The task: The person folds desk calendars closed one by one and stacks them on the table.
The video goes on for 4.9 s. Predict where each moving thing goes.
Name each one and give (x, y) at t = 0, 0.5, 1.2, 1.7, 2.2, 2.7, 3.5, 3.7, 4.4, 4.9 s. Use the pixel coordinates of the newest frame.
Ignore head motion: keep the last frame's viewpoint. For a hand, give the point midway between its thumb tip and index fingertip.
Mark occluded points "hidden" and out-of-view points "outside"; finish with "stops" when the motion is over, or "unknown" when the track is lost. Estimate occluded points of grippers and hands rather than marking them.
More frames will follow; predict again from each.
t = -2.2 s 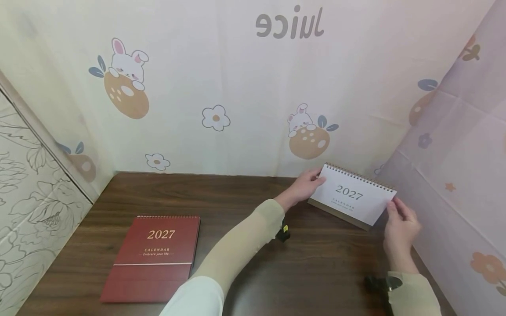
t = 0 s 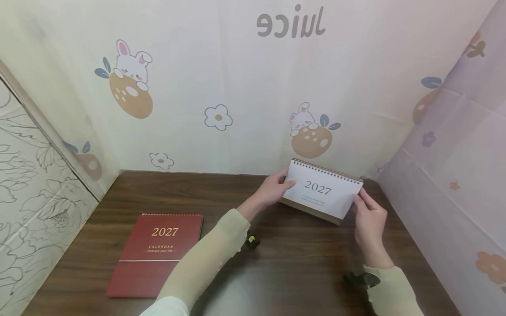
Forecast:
white 2027 desk calendar: (320, 191) (298, 192) (270, 199) (262, 207) (261, 211) stops
left hand: (301, 172) (278, 177) (249, 185) (239, 198) (236, 202) (235, 206) (237, 210) (236, 211) (235, 215) (235, 215)
right hand: (369, 190) (345, 191) (315, 194) (307, 198) (306, 201) (305, 204) (303, 214) (302, 215) (304, 216) (307, 216)

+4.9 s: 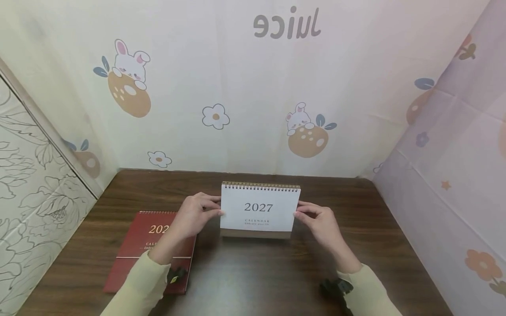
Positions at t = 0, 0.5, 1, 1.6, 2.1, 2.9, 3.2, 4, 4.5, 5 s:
white 2027 desk calendar: (259, 210) (257, 216) (255, 221) (258, 234) (258, 239) stops
left hand: (231, 213) (230, 218) (231, 215) (236, 226) (236, 232) (236, 231) (242, 240) (243, 259) stops
right hand: (302, 214) (301, 217) (297, 220) (296, 230) (294, 231) (296, 229) (290, 237) (288, 262) stops

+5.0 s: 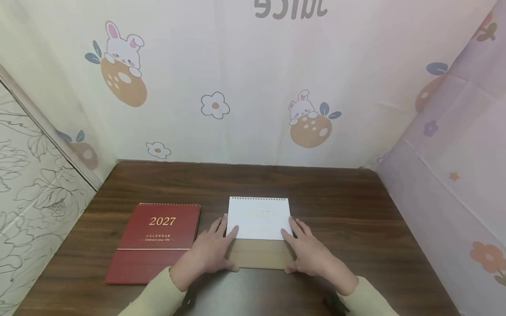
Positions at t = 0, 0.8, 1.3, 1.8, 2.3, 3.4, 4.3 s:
white 2027 desk calendar: (260, 232) (260, 230) (260, 231) (261, 231) (262, 231) (259, 229) (225, 233)
left hand: (246, 249) (255, 248) (251, 237) (238, 222) (239, 224) (234, 222) (200, 216)
right hand: (290, 253) (281, 251) (285, 240) (300, 236) (301, 239) (299, 226) (266, 233)

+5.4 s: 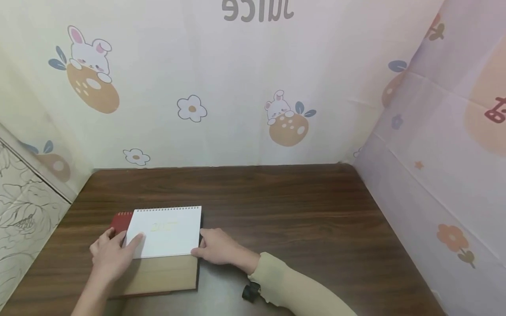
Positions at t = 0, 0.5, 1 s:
white 2027 desk calendar: (161, 248) (149, 250) (141, 252)
left hand: (136, 234) (125, 233) (117, 235)
right hand: (202, 253) (190, 252) (184, 247)

